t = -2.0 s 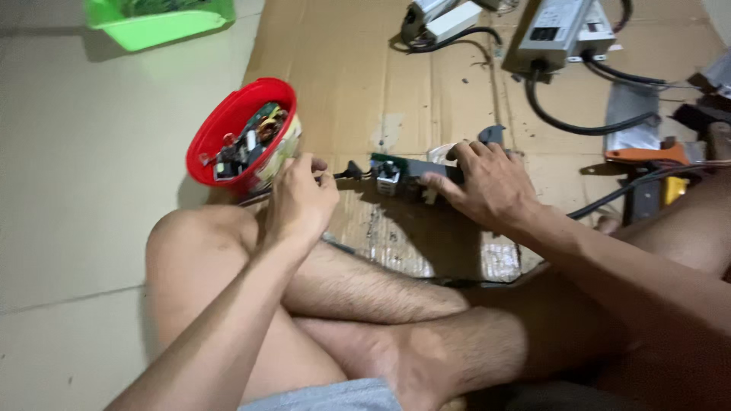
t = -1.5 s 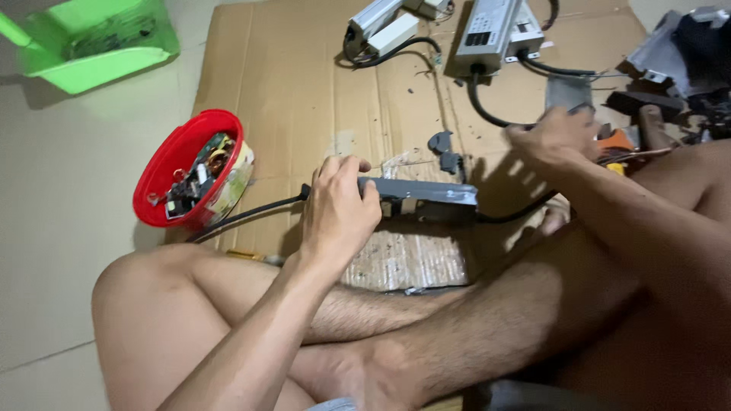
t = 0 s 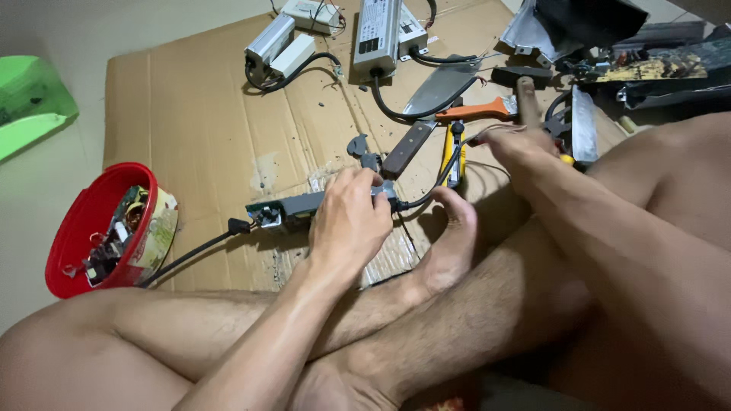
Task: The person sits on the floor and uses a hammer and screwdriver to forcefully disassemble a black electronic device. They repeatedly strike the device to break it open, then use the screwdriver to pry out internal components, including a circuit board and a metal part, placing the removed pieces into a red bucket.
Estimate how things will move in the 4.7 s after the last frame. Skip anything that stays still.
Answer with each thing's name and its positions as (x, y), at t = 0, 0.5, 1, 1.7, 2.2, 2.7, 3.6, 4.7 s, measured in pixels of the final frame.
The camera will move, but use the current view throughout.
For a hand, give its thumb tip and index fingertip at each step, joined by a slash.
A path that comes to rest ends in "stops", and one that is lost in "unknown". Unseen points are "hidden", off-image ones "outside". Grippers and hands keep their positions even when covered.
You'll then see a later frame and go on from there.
yellow and red screwdriver: (565, 160) (464, 150) (348, 139) (184, 217) (197, 191) (212, 154) (212, 150) (196, 194)
left hand: (382, 203)/(380, 191) (359, 210)/(358, 202) (292, 222)/(294, 189) (177, 224)/(172, 226) (201, 190)/(192, 212) (212, 118)/(225, 134) (227, 125)/(236, 142) (181, 147)/(194, 165)
right hand: (476, 110)/(482, 126) (556, 198)/(516, 162) (307, 141)/(327, 131) (297, 212)/(314, 173) (334, 214)/(345, 195) (319, 233)/(320, 197) (326, 236)/(330, 201) (321, 235)/(323, 200)

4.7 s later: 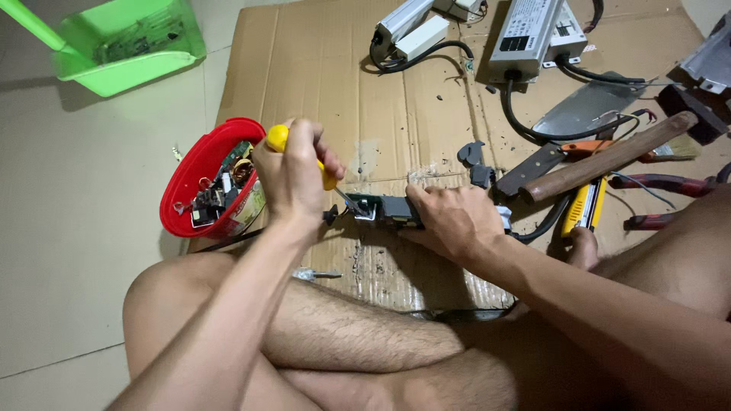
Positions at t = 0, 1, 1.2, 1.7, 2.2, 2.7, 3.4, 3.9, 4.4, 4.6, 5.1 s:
black power supply with exposed circuit board: (409, 213) (467, 232) stops
yellow and red screwdriver: (320, 176) (327, 165) (328, 163) (339, 177) (347, 151) (341, 145) (351, 162) (354, 162) (351, 174) (346, 174) (348, 183)
wooden-handled hammer: (614, 156) (614, 156) (614, 156) (639, 151) (654, 41) (331, 170) (215, 188) (207, 131) (210, 137) (241, 153) (260, 238)
left hand: (319, 125)/(327, 146) (372, 101)/(373, 134) (470, 77)/(450, 73) (586, 189)/(568, 186) (653, 121)/(589, 178) (319, 230)/(331, 235) (232, 277)/(208, 308) (235, 242)/(197, 266) (250, 287)/(210, 301) (255, 274)/(216, 254) (261, 304)/(235, 314)
right hand: (407, 237)/(419, 202) (357, 193)/(369, 194) (427, 250)/(399, 257) (341, 192)/(345, 185) (344, 178)/(342, 169) (346, 186)/(352, 185) (338, 185)/(359, 185) (339, 191)/(362, 190) (338, 198)/(359, 194) stops

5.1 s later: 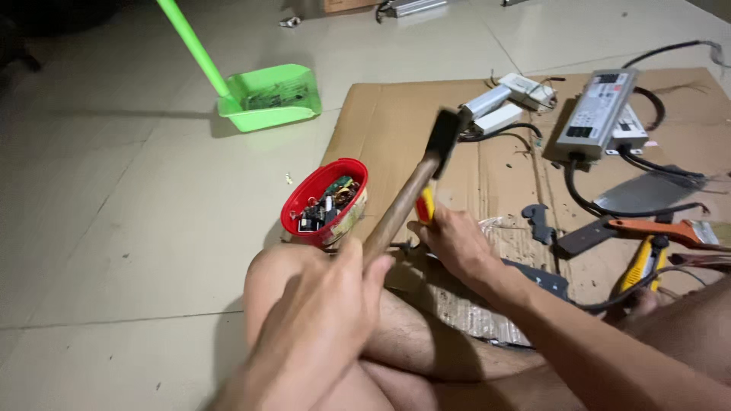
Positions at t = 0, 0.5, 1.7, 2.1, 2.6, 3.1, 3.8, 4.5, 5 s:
black power supply with exposed circuit board: (525, 276) (525, 276) (461, 255) (475, 237) (477, 242) (476, 241) (491, 236) (502, 231) (503, 227)
yellow and red screwdriver: (426, 211) (440, 206) (403, 239) (409, 231) (417, 224) (421, 217) (386, 227) (382, 220) (383, 219)
wooden-handled hammer: (400, 208) (366, 218) (390, 200) stops
left hand: (383, 257)/(358, 266) (380, 219)/(377, 233) (402, 225)/(382, 236) (406, 231)/(397, 246) (408, 219)/(397, 239) (415, 210)/(398, 217) (381, 226)/(382, 242) (362, 224)/(367, 241) (365, 221)/(373, 239)
right hand: (417, 221)/(430, 219) (429, 221)/(436, 227) (446, 268)/(477, 260) (470, 252)/(498, 235) (473, 267)/(498, 242) (480, 267)/(501, 243) (489, 272)/(499, 231) (495, 262)/(525, 220) (494, 257)/(524, 222)

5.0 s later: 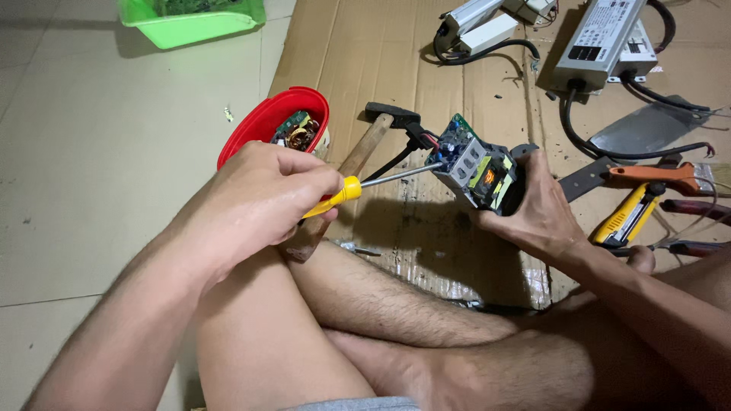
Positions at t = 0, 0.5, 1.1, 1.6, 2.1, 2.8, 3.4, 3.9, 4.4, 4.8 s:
black power supply with exposed circuit board: (495, 180) (493, 181) (482, 190) (474, 205) (473, 204) (472, 205) (473, 207) (472, 206) (486, 187) (501, 179)
yellow and red screwdriver: (349, 188) (360, 186) (378, 203) (373, 218) (407, 207) (418, 200) (413, 187) (384, 184) (359, 181) (395, 222)
left hand: (323, 192)/(336, 218) (346, 182)/(358, 216) (372, 200)/(368, 223) (371, 219)/(369, 230) (393, 203)/(378, 216) (406, 197)/(386, 208) (407, 182)/(397, 194) (417, 173)/(399, 171) (358, 169)/(355, 172) (400, 235)/(387, 222)
right hand: (479, 214)/(515, 172) (478, 215)/(513, 176) (483, 225)/(500, 178) (459, 233)/(479, 181) (454, 231)/(480, 182) (454, 234)/(478, 184) (456, 237)/(479, 184) (453, 235)/(477, 185) (467, 213)/(500, 176) (483, 200)/(519, 169)

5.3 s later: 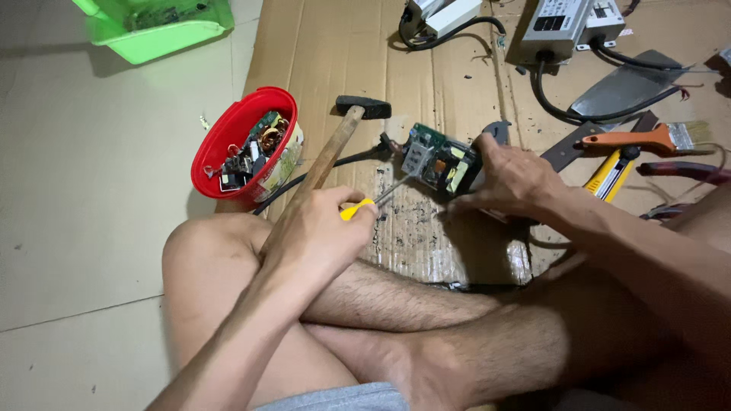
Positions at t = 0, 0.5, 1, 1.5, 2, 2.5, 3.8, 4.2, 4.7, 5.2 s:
black power supply with exposed circuit board: (466, 174) (466, 191) (460, 189) (462, 189) (462, 187) (461, 188) (459, 194) (456, 199) (471, 198) (467, 193)
yellow and red screwdriver: (361, 208) (403, 195) (422, 202) (406, 194) (401, 173) (405, 233) (433, 219) (419, 260) (413, 238) (416, 237)
left hand: (367, 209)/(369, 205) (393, 202)/(389, 212) (440, 239)/(419, 233) (401, 215)/(401, 207) (393, 176)/(403, 194) (429, 206)/(434, 220) (446, 218)/(459, 237) (435, 220)/(439, 242) (426, 203)/(433, 223) (424, 200)/(433, 217)
right hand: (451, 205)/(478, 156) (447, 216)/(476, 174) (437, 217)/(479, 175) (440, 212)/(477, 176) (442, 213)/(479, 177) (433, 215)/(480, 178) (444, 229)/(477, 178) (448, 228)/(471, 183) (456, 201)/(486, 193) (450, 217)/(478, 188)

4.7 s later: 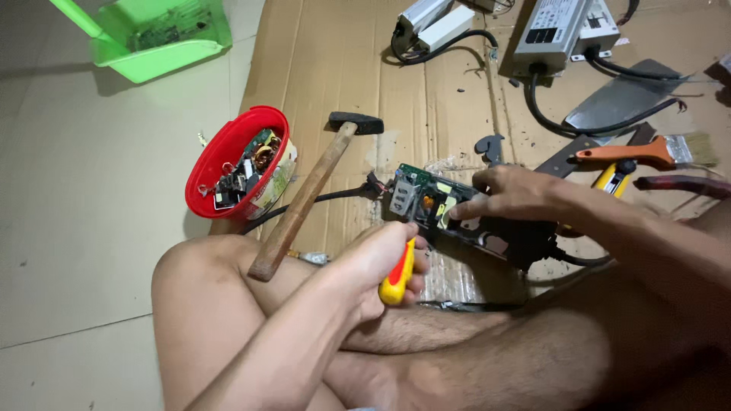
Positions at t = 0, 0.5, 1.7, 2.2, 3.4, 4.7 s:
black power supply with exposed circuit board: (463, 217) (460, 211) (457, 213) (459, 212) (463, 207) (455, 202)
yellow and red screwdriver: (402, 260) (405, 259) (430, 244) (437, 243) (474, 270) (511, 261)
left hand: (414, 225)/(423, 245) (412, 222)/(422, 239) (440, 234)/(444, 251) (442, 233)/(446, 246) (454, 229)/(475, 232) (457, 217)/(489, 223)
right hand: (446, 221)/(479, 211) (442, 236)/(472, 205) (449, 235)/(480, 211) (455, 233)/(481, 207) (457, 226)/(484, 204) (456, 249)/(467, 184)

